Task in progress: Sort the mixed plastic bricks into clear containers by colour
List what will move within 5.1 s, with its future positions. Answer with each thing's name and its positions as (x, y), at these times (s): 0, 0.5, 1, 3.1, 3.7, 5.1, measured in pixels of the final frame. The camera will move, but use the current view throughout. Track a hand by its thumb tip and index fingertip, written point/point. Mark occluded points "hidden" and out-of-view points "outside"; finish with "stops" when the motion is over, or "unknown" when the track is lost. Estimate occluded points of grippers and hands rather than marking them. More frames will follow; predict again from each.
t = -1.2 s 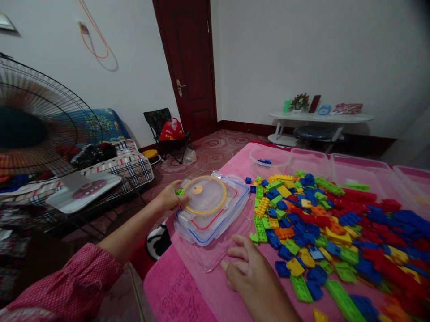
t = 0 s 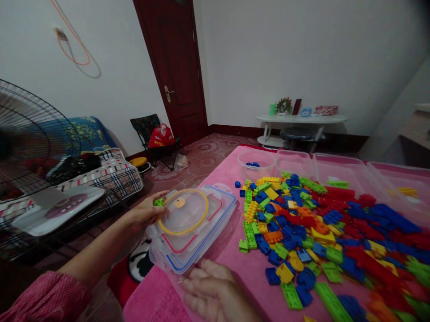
stack of clear lids with coloured rims: (187, 224) (189, 222) (193, 208) stops
right hand: (193, 281)/(188, 262) (201, 242)/(198, 251) (259, 239)/(260, 251) unknown

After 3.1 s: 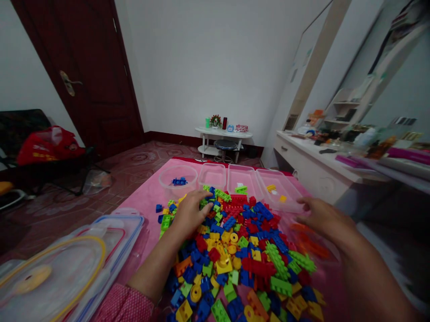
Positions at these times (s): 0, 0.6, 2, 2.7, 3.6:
left hand: (212, 205)/(213, 195) (214, 230)/(214, 227) (227, 221)/(226, 212) (219, 205)/(214, 203) (228, 199)/(231, 196)

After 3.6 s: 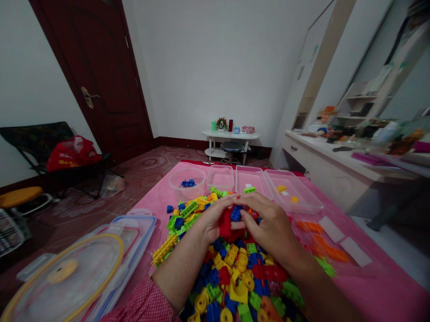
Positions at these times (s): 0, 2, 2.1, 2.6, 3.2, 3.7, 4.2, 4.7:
long red brick: (226, 223) (220, 182) stops
long orange brick: hidden hidden hidden hidden hidden (249, 211) (262, 206) (249, 209)
left hand: (237, 199)/(239, 196) (228, 161)/(225, 159) (233, 172)/(231, 168) (237, 225)/(239, 218) (236, 233)/(236, 231) (241, 233)/(239, 225) (271, 266)/(267, 257) (203, 205)/(208, 202)
right hand: (245, 213)/(233, 205) (259, 195)/(256, 197) (261, 195)/(257, 197) (248, 218)/(243, 203) (251, 222)/(243, 214) (248, 217)/(251, 216) (261, 210)/(255, 201) (246, 212)/(240, 204)

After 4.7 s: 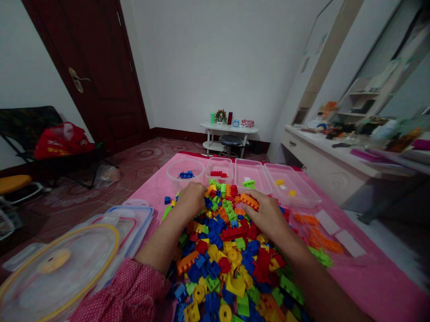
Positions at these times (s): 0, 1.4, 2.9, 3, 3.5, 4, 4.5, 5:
long orange brick: (249, 201) (258, 197) (272, 196) (291, 190) hidden hidden hidden hidden
small red brick: hidden hidden hidden hidden hidden hidden (218, 193) (220, 181)
left hand: (202, 197)/(207, 194) (248, 194)/(234, 202) (250, 196)/(240, 201) (242, 190)/(233, 197) (230, 191)/(220, 198) (227, 200)/(218, 203) (229, 199)/(223, 195) (250, 214)/(247, 217)
right hand: (246, 205)/(240, 197) (248, 198)/(249, 201) (262, 200)/(262, 201) (279, 193)/(281, 192) (272, 198)/(269, 194) (240, 225)/(240, 223) (241, 231)/(238, 226) (244, 212)/(242, 211)

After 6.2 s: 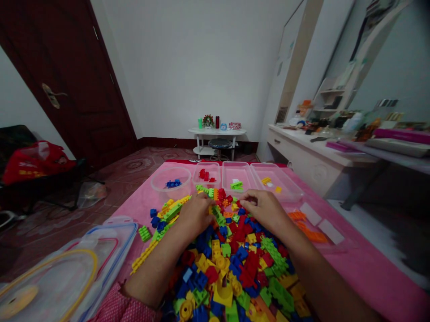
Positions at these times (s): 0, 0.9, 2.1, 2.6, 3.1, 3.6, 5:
yellow brick: hidden (248, 188) (272, 178) stops
bunch of blue bricks: hidden hidden (257, 220) (248, 213) (233, 210) (234, 212) (191, 183)
left hand: (213, 216)/(217, 204) (235, 218)/(236, 193) (251, 243)/(245, 246) (234, 213)/(233, 211) (244, 215)/(245, 205) (232, 210)/(240, 200) (185, 180)/(187, 176)
right hand: (244, 201)/(240, 203) (245, 195)/(246, 187) (265, 226)/(255, 214) (249, 219)/(241, 209) (236, 218)/(223, 209) (232, 217)/(220, 204) (237, 196)/(232, 191)

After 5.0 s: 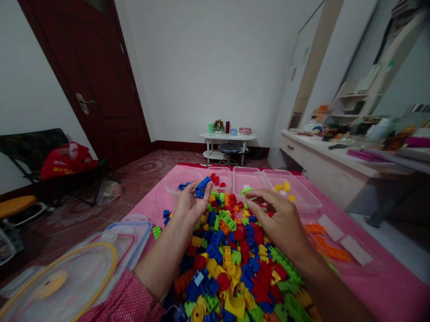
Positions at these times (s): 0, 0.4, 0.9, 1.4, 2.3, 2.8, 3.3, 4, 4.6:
bunch of blue bricks: (202, 187) (175, 171) (185, 187) stops
bunch of green bricks: (228, 220) (228, 220) (228, 220) (228, 223) (233, 211) (234, 213) (241, 184) (232, 178) (232, 178)
left hand: (198, 184)/(200, 181) (178, 170)/(170, 165) (215, 189)/(218, 185) (221, 221)/(228, 211) (234, 192)/(239, 193) (232, 190)/(232, 187) (202, 180)/(202, 175) (200, 180)/(199, 175) (203, 180)/(202, 176)
right hand: (251, 203)/(246, 198) (247, 206)/(241, 200) (242, 215)/(236, 211) (229, 234)/(226, 213) (239, 217)/(234, 199) (243, 220)/(237, 216) (243, 174)/(244, 176) (213, 199)/(213, 195) (214, 202)/(215, 197)

